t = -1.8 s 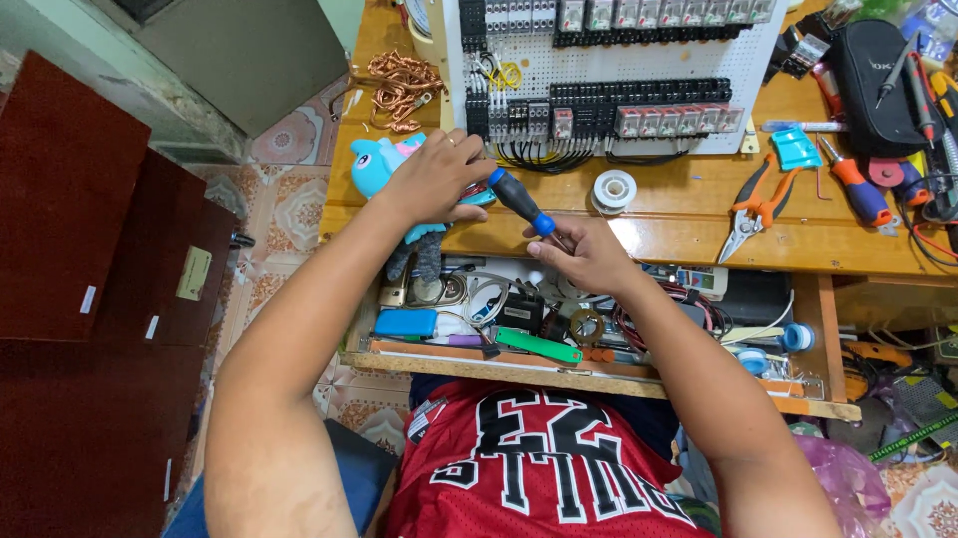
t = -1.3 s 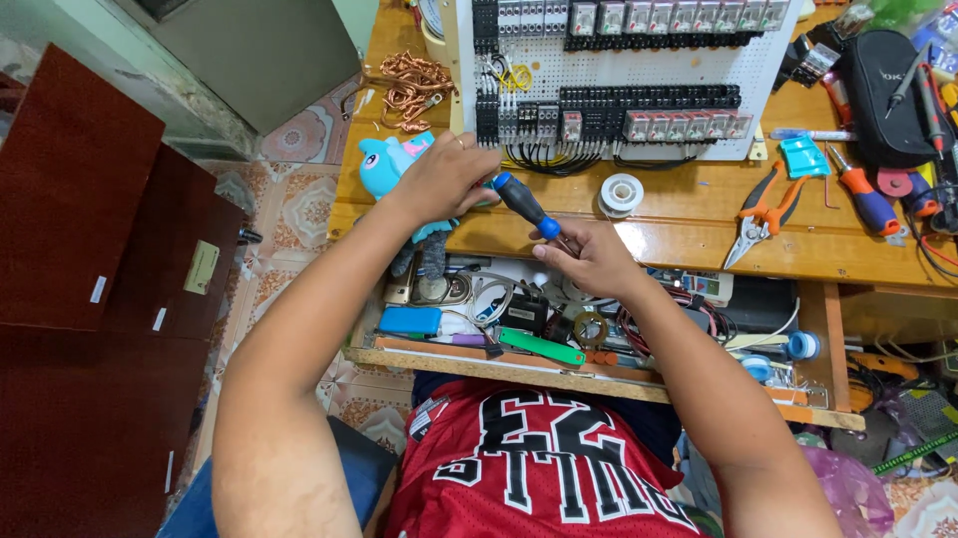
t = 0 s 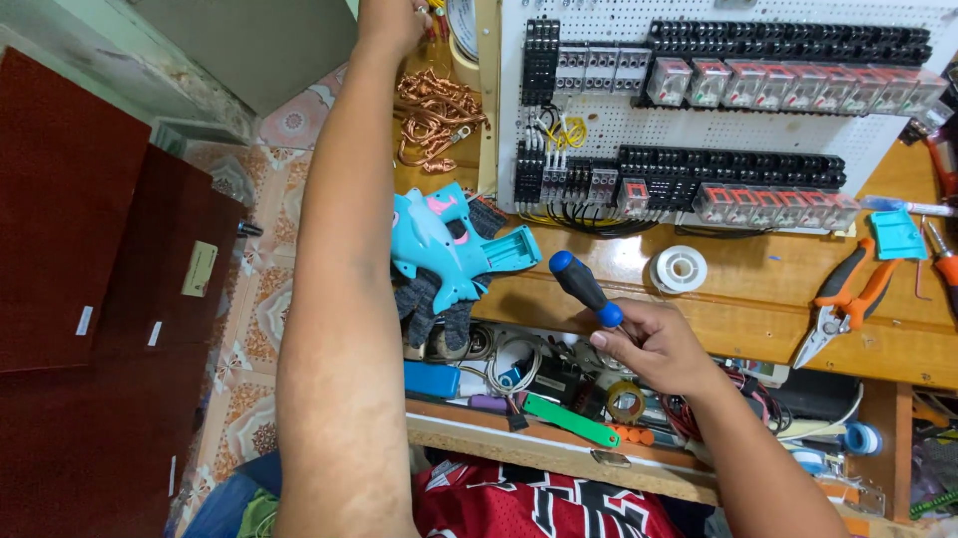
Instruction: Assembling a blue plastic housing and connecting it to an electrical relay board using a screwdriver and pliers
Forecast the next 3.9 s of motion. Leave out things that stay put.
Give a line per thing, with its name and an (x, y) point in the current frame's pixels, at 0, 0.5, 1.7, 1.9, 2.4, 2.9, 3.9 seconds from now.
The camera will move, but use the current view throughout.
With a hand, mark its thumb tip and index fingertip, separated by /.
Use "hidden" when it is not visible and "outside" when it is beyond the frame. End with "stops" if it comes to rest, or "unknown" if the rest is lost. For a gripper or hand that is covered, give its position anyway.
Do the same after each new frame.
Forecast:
blue and black screwdriver: (597, 302) (598, 301) (515, 217) (506, 226) (509, 235) (500, 227) (530, 222)
right hand: (596, 337)/(603, 344) (598, 334)/(589, 332) (514, 261)/(512, 244) (509, 269)/(506, 258) (506, 271)/(521, 263) (507, 268)/(522, 250) (516, 257)/(535, 265)

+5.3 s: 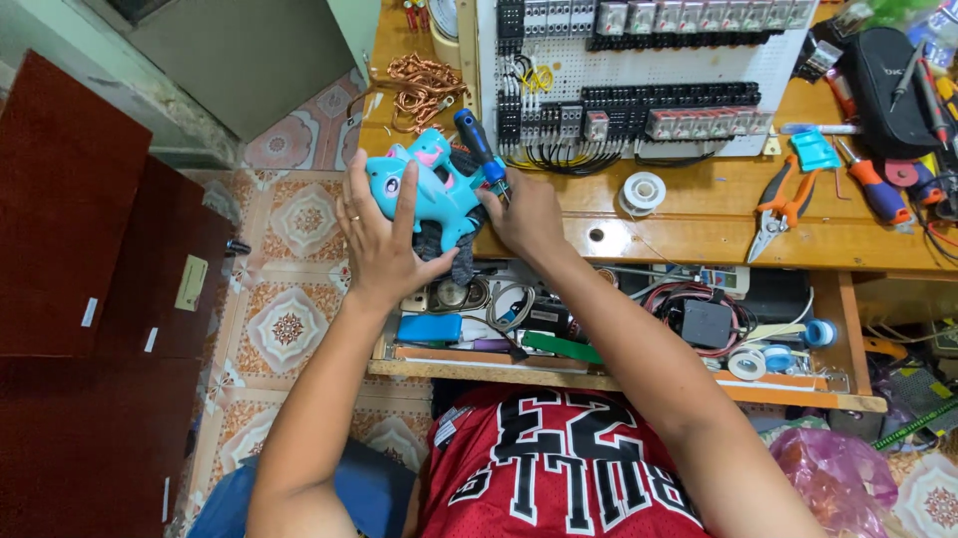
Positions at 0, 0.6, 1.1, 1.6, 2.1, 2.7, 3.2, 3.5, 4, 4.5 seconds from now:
blue and black screwdriver: (486, 160) (497, 154) (485, 155) (493, 143) (492, 144) (483, 152) (473, 154) (474, 154) (479, 162) (510, 159)
right hand: (481, 194)/(499, 190) (491, 186)/(507, 183) (490, 194)/(503, 183) (499, 184)/(516, 175) (491, 184)/(522, 174) (489, 194)/(511, 184) (481, 192)/(502, 185) (479, 195)/(501, 186) (491, 196)/(498, 187) (510, 190)/(506, 178)

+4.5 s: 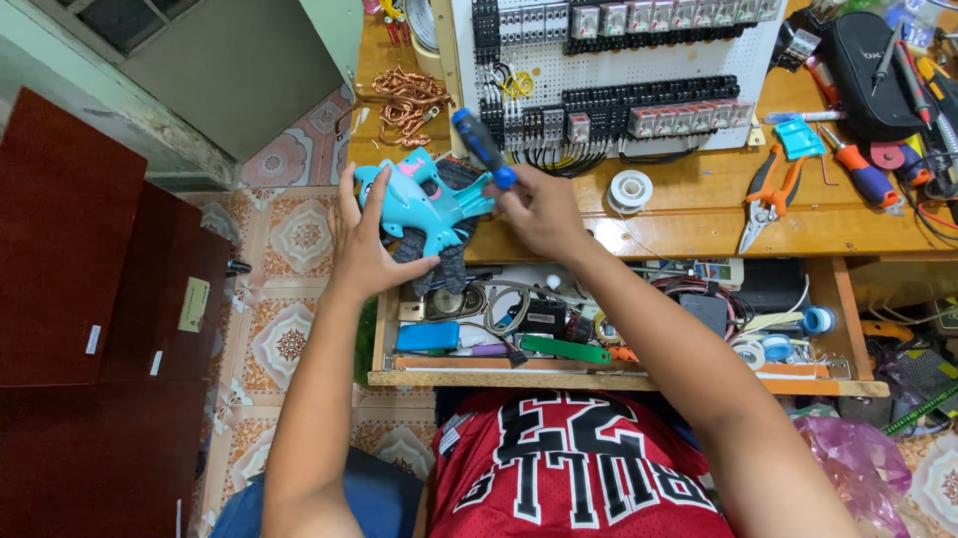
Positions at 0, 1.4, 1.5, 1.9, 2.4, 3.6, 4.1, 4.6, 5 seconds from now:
blue and black screwdriver: (495, 164) (553, 197) (550, 202) (547, 203) (545, 202) (583, 174) (498, 271) (484, 269) (492, 267)
left hand: (440, 261)/(387, 163) (378, 53)/(378, 59) (374, 47)/(375, 49) (383, 47)/(373, 41) (385, 57)/(376, 46) (411, 114)/(415, 93) (509, 365)/(533, 334) (492, 314)/(507, 341) (497, 323)/(510, 337)
right hand: (497, 195)/(492, 184) (542, 235)/(526, 230) (541, 241)/(526, 233) (539, 242)/(525, 234) (537, 240)/(523, 233) (551, 211)/(531, 212) (496, 281)/(494, 300) (485, 275)/(480, 288) (492, 275)/(482, 282)

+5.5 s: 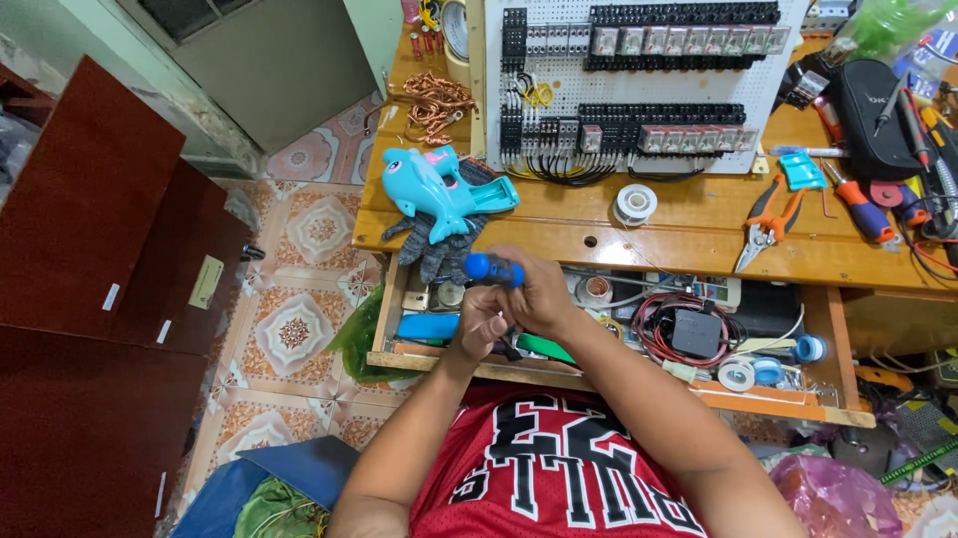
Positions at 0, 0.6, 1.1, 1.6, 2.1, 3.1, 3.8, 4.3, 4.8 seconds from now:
turquoise dolphin-shaped plastic toy housing: (439, 193) (439, 193) (439, 193) (439, 193) (439, 193) (439, 193) (437, 184) (423, 180) (462, 234)
blue and black screwdriver: (503, 271) (520, 263) (514, 283) (520, 282) (521, 278) (569, 172) (536, 142) (451, 141) (351, 111)
left hand: (507, 325)/(513, 330) (513, 343)/(522, 322) (513, 344)/(523, 324) (516, 351)/(527, 328) (517, 352)/(525, 327) (450, 225)/(410, 182) (465, 226)/(407, 146) (463, 227)/(401, 149) (465, 238)/(410, 164)
right hand: (509, 264)/(489, 253) (518, 257)/(498, 253) (505, 262)/(497, 275) (508, 265)/(510, 293) (513, 267)/(514, 292) (573, 208)/(571, 200) (496, 155)/(509, 147) (427, 159)/(418, 157) (311, 146)/(342, 101)

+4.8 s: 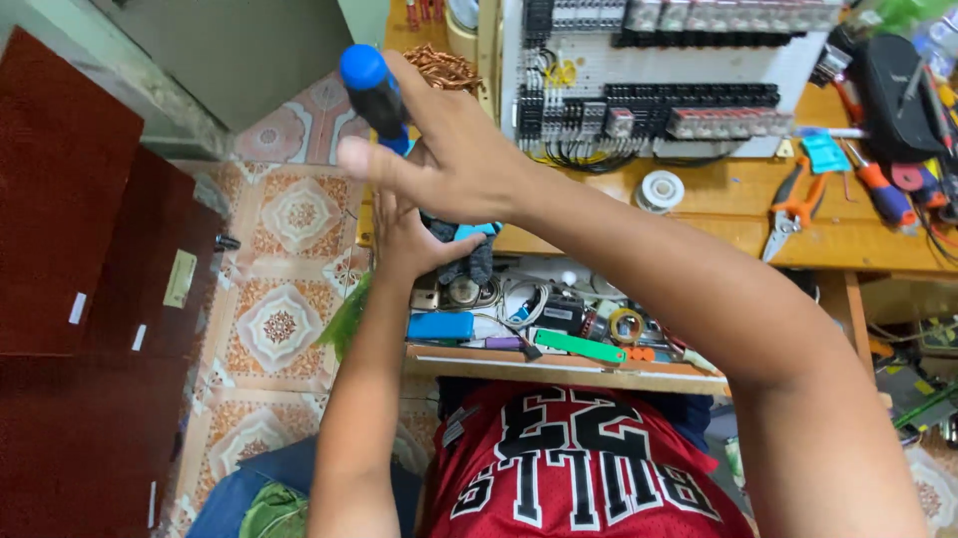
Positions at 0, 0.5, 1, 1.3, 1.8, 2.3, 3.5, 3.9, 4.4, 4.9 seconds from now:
turquoise dolphin-shaped plastic toy housing: (473, 232) (469, 215) (467, 214) (469, 209) (463, 200) (467, 208) (466, 200) (467, 198) stops
blue and black screwdriver: (386, 120) hidden hidden hidden hidden hidden (392, 155) (403, 140) (409, 132) (416, 124)
left hand: (479, 237)/(416, 159) (476, 236)/(421, 168) (475, 237)/(413, 167) (475, 239)/(428, 184) (476, 238)/(407, 161) (479, 239)/(425, 164) (482, 241)/(412, 159) (483, 240)/(420, 161) stops
right hand: (347, 168)/(367, 104) (367, 179)/(357, 127) (352, 193)/(355, 139) (396, 184)/(333, 136) (347, 169)/(346, 112) (387, 163)/(348, 119) (388, 160)/(359, 113) (429, 151)/(376, 116) (377, 154)/(389, 110) (407, 154)/(387, 118)

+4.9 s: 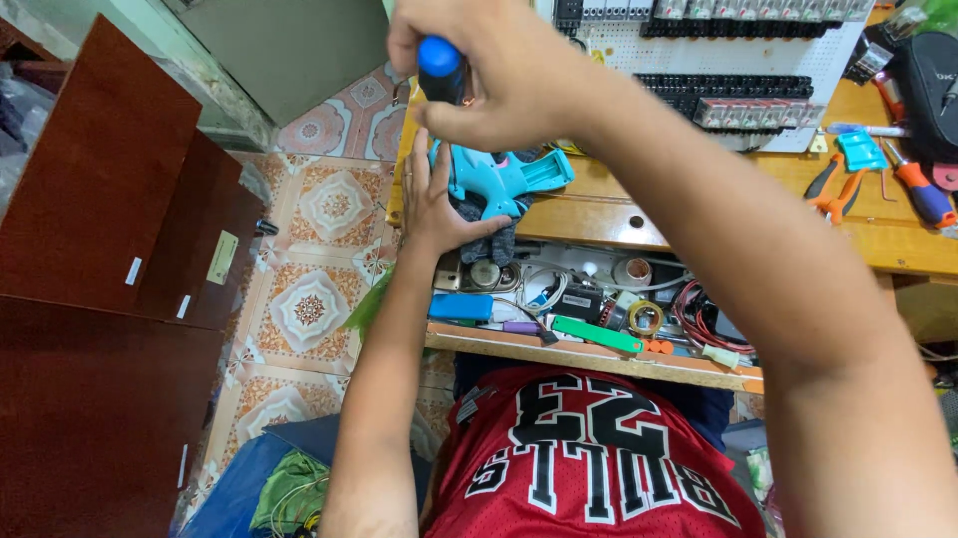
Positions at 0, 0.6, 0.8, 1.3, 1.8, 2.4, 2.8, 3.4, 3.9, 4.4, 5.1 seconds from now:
turquoise dolphin-shaped plastic toy housing: (489, 175) (471, 191) (455, 182) (461, 172) (464, 169) (509, 166) (492, 166) (492, 166) (492, 166) (492, 166) (487, 150)
blue and black screwdriver: (442, 84) (443, 107) (453, 105) (481, 98) (498, 95) outside outside outside outside (877, 272) (692, 44)
left hand: (508, 218)/(447, 131) (511, 223)/(456, 137) (505, 217)/(448, 135) (459, 198)/(447, 184) (456, 187)/(454, 183) (511, 159)/(514, 160) (752, 192)/(748, 192) (846, 203)/(841, 204) (841, 225)/(841, 212) (466, 90)/(453, 77) (494, 166)/(467, 111)
right hand: (432, 112)/(416, 76) (443, 152)/(441, 150) (445, 150)/(436, 142) (460, 143)/(447, 143) (469, 136)/(453, 140) (833, 168)/(800, 168) outside outside outside (893, 250)/(869, 233) (643, 65)/(620, 78)

